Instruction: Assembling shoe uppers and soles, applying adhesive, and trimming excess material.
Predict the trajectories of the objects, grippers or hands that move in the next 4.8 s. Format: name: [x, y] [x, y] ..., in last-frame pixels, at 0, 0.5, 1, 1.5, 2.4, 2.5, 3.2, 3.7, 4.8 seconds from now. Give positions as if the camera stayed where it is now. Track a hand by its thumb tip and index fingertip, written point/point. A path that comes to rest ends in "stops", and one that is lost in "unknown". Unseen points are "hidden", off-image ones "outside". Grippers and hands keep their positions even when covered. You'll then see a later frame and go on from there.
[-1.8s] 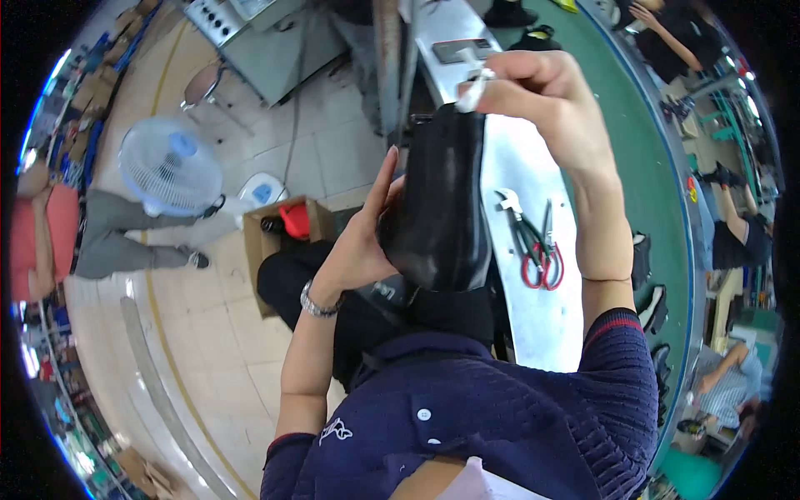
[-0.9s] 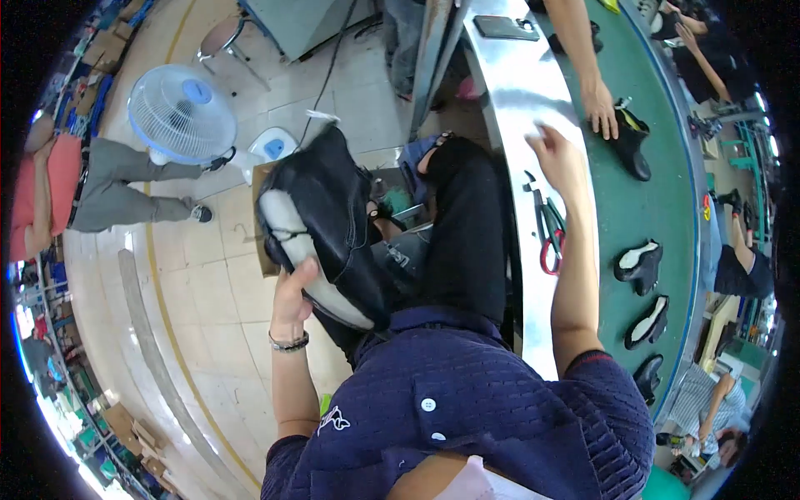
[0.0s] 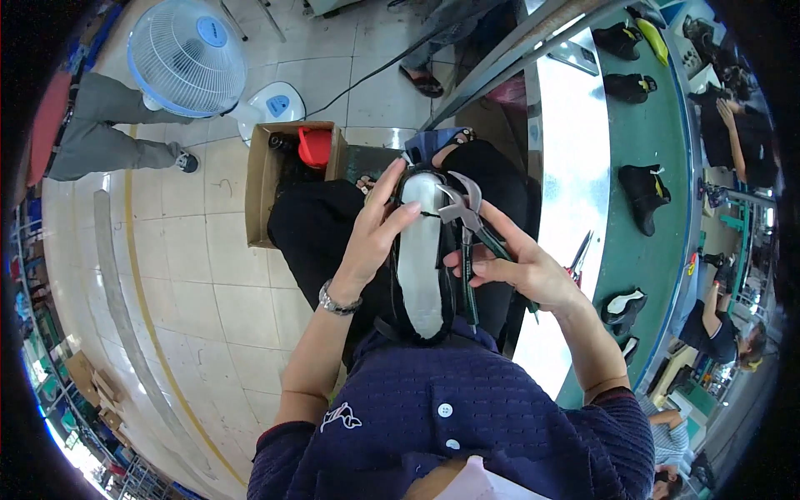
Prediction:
black ankle boot with white insole and white tag: [422, 256] [423, 252] [423, 252] [421, 255] [431, 264] [430, 266] [426, 265] [445, 277] [443, 249]
green-handled lasting pliers: [472, 237] [456, 222] [472, 178] [435, 188] [562, 222] [562, 222] [562, 222] [562, 222] [567, 202]
red-handled scissors: [576, 266] [576, 266] [576, 266] [576, 266] [562, 281] [568, 280] [469, 316] [557, 292] [577, 296]
left hand: [411, 200]/[398, 163] [416, 186]/[422, 163] [421, 190]/[416, 171] [412, 184]/[416, 162] [413, 222]/[407, 211] [415, 222]/[410, 219] [415, 226]/[413, 225] [375, 224]/[376, 216] [432, 291]/[420, 303]
right hand: [477, 260]/[472, 200] [459, 251]/[464, 194] [491, 224]/[483, 141] [456, 227]/[447, 169] [563, 267]/[581, 260] [557, 297]/[574, 293] [485, 335]/[449, 330] [551, 283]/[547, 285] [552, 206]/[577, 201]

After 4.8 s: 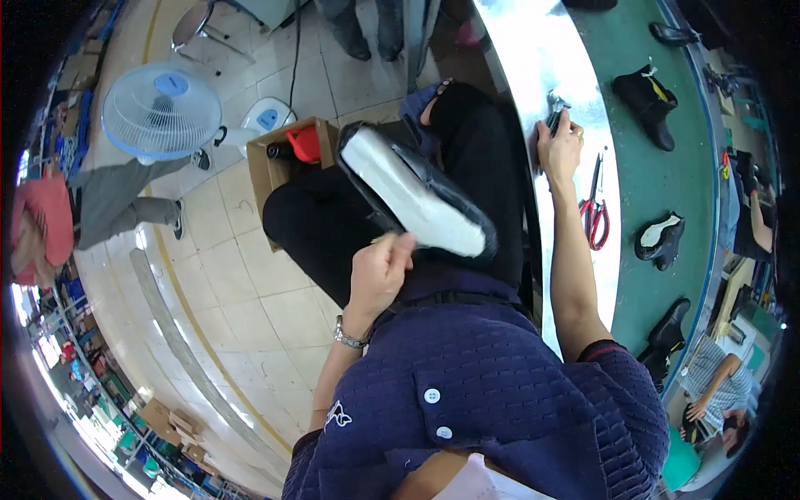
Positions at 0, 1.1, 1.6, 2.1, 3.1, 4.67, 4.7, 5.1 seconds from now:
black ankle boot with white insole and white tag: [416, 194] [436, 125] [428, 126] [422, 121] [429, 115] [432, 107] [431, 106] [419, 146]
green-handled lasting pliers: [554, 115] [500, 123] [509, 73] [490, 81] [439, 91] [380, 109] [381, 111] [460, 92]
left hand: [410, 239]/[406, 255] [451, 148]/[436, 93] [455, 146]/[441, 101] [453, 136]/[438, 92] [450, 127]/[438, 96] [402, 154]/[378, 123] [403, 154]/[378, 122] [374, 177]/[337, 132]
right hand: [541, 124]/[566, 111] [498, 143]/[487, 97] [516, 103]/[503, 46] [498, 99]/[481, 41] [478, 121]/[444, 63] [425, 150]/[389, 88] [424, 153]/[391, 91] [479, 113]/[464, 67]

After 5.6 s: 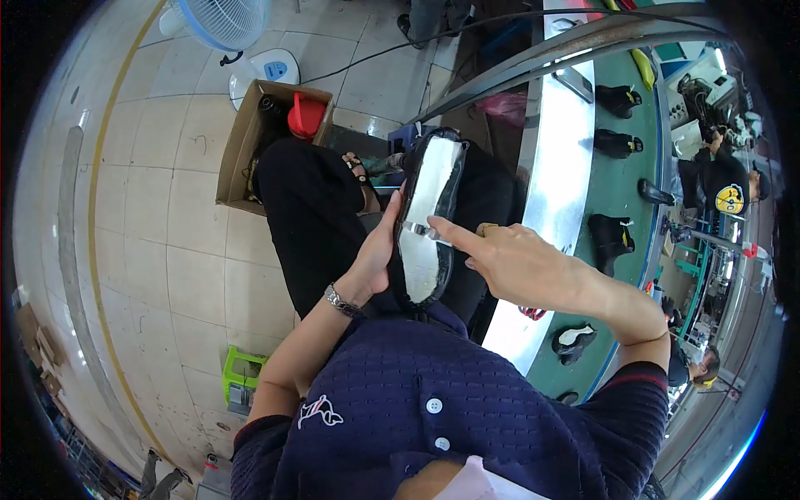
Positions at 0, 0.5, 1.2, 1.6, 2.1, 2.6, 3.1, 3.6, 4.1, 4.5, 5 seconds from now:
green-handled lasting pliers: [435, 235] [443, 249] [453, 153] [439, 169] [437, 205] [449, 263] [411, 251] [418, 239] [427, 219] [411, 271] [411, 329]
left hand: [397, 194]/[418, 192] [423, 190]/[417, 178] [430, 196]/[422, 171] [424, 200]/[411, 177] [427, 227]/[409, 182] [381, 224]/[401, 208] [412, 241]/[395, 201] [409, 261]/[397, 207] [382, 237]/[404, 225] [417, 274]/[376, 206] [421, 295]/[416, 273]
right hand: [473, 264]/[440, 218] [456, 276]/[438, 233] [471, 181]/[451, 122] [463, 192]/[438, 145] [446, 226]/[430, 171] [468, 257]/[405, 260] [446, 263]/[410, 210] [458, 246]/[408, 207] [443, 239]/[421, 185] [432, 273]/[384, 246] [425, 320]/[380, 332]

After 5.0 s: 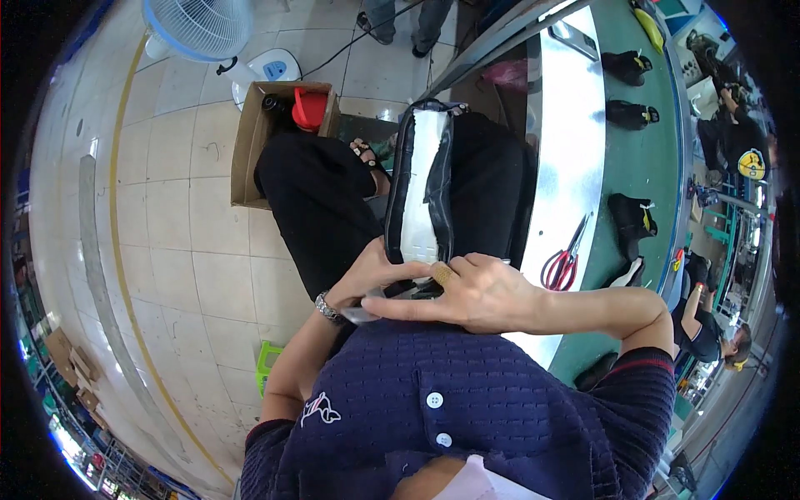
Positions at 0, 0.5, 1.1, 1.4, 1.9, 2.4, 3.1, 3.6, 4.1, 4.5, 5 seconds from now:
black ankle boot with white insole and white tag: [420, 194] [413, 197] [432, 170] [418, 219] [421, 240] [412, 232] [433, 213] [599, 234] [590, 337] stops
green-handled lasting pliers: [398, 300] [421, 153] [516, 233] [477, 268] [474, 287] [528, 235] [567, 233] stops
left hand: [430, 269]/[425, 248] [418, 254]/[416, 217] [430, 248]/[407, 144] [417, 280]/[399, 180] [440, 217]/[420, 196] [397, 164]/[437, 207] [471, 112]/[503, 186] [436, 121]/[464, 142] [438, 137]/[457, 159] [435, 146]/[452, 163] [376, 177]/[394, 179]
right hand: [429, 294]/[375, 307] [441, 182]/[414, 131] [497, 244]/[496, 227] [463, 256]/[452, 275] [451, 278]/[470, 311] [519, 220]/[521, 244] [489, 247]/[502, 199] [590, 276]/[588, 273] [579, 334]/[572, 348] [637, 251]/[653, 256] [628, 128]/[629, 132]

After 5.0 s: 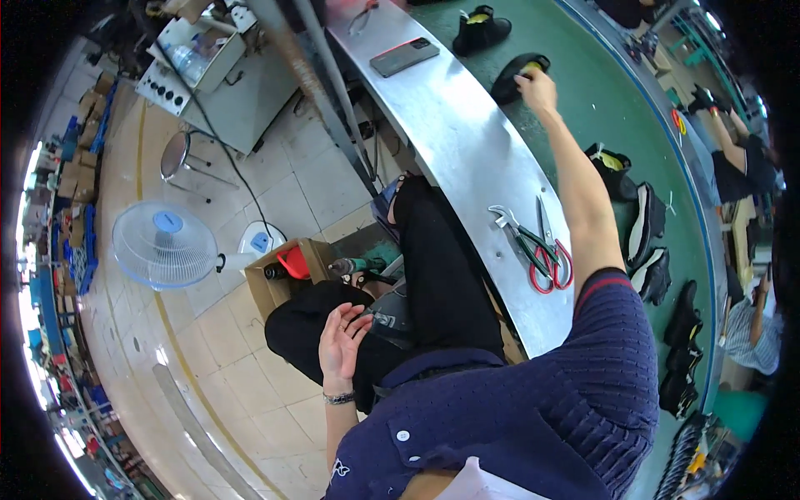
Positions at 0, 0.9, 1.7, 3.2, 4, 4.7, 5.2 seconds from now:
green-handled lasting pliers: [522, 240] [522, 240] [519, 240] [367, 269] [357, 267] [309, 254] [324, 251]
black ankle boot with white insole and yellow last: [518, 76] [387, 314] [342, 331] [352, 311] [359, 311] [357, 305] [362, 304]
left hand: [332, 314]/[348, 306] [405, 354]/[372, 293] [325, 320]/[334, 309] [337, 288]/[339, 276] [319, 254]/[320, 238] [317, 252]/[315, 240] [322, 254]/[322, 239]
right hand: [514, 77]/[521, 77] [360, 262]/[356, 255] [513, 239]/[521, 224] [386, 274]/[372, 236] [370, 278]/[355, 244] [347, 262]/[304, 226] [361, 259]/[321, 231]

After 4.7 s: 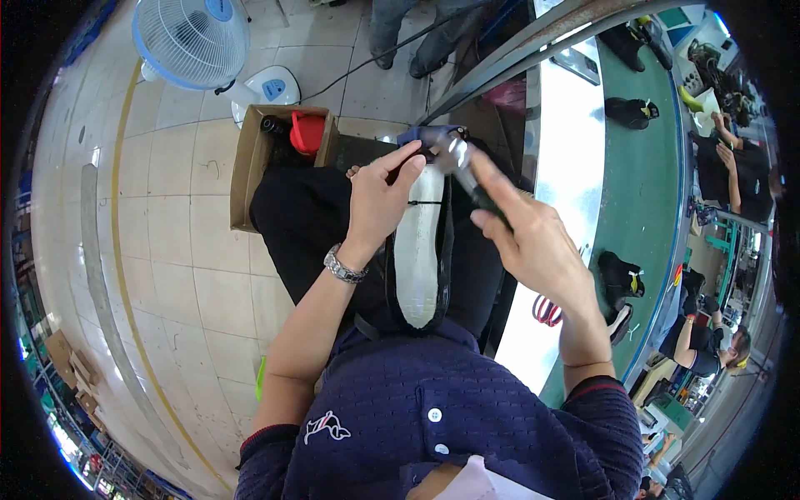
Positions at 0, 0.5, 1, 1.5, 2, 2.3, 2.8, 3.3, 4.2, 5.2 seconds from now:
green-handled lasting pliers: [472, 181] [448, 175] [439, 164] [537, 195] [549, 233] [549, 233] [549, 233] [549, 233] [549, 233] [547, 216]
red-handled scissors: [550, 304] [550, 304] [550, 304] [550, 304] [552, 300] [563, 297] [454, 295] [521, 304] [543, 294] [543, 294]
black ankle boot with white insole and yellow last: [419, 244] [419, 244] [412, 244] [415, 244] [413, 253] [414, 255] [415, 254] [414, 256] [415, 253] [480, 170]
left hand: [419, 162]/[414, 145] [417, 167]/[420, 150] [409, 176]/[408, 145] [408, 181]/[415, 149] [390, 206]/[388, 172] [398, 212]/[396, 193] [398, 210]/[393, 206] [408, 212]/[410, 189] [405, 212]/[394, 210] [464, 158]/[461, 126]
right hand: [483, 213]/[478, 145] [463, 206]/[453, 151] [460, 198]/[446, 139] [522, 206]/[546, 172] [551, 302]/[568, 301] [557, 304]/[552, 297] [474, 315]/[448, 329] [500, 292]/[503, 297] [448, 310]/[469, 257] [538, 218]/[564, 209]

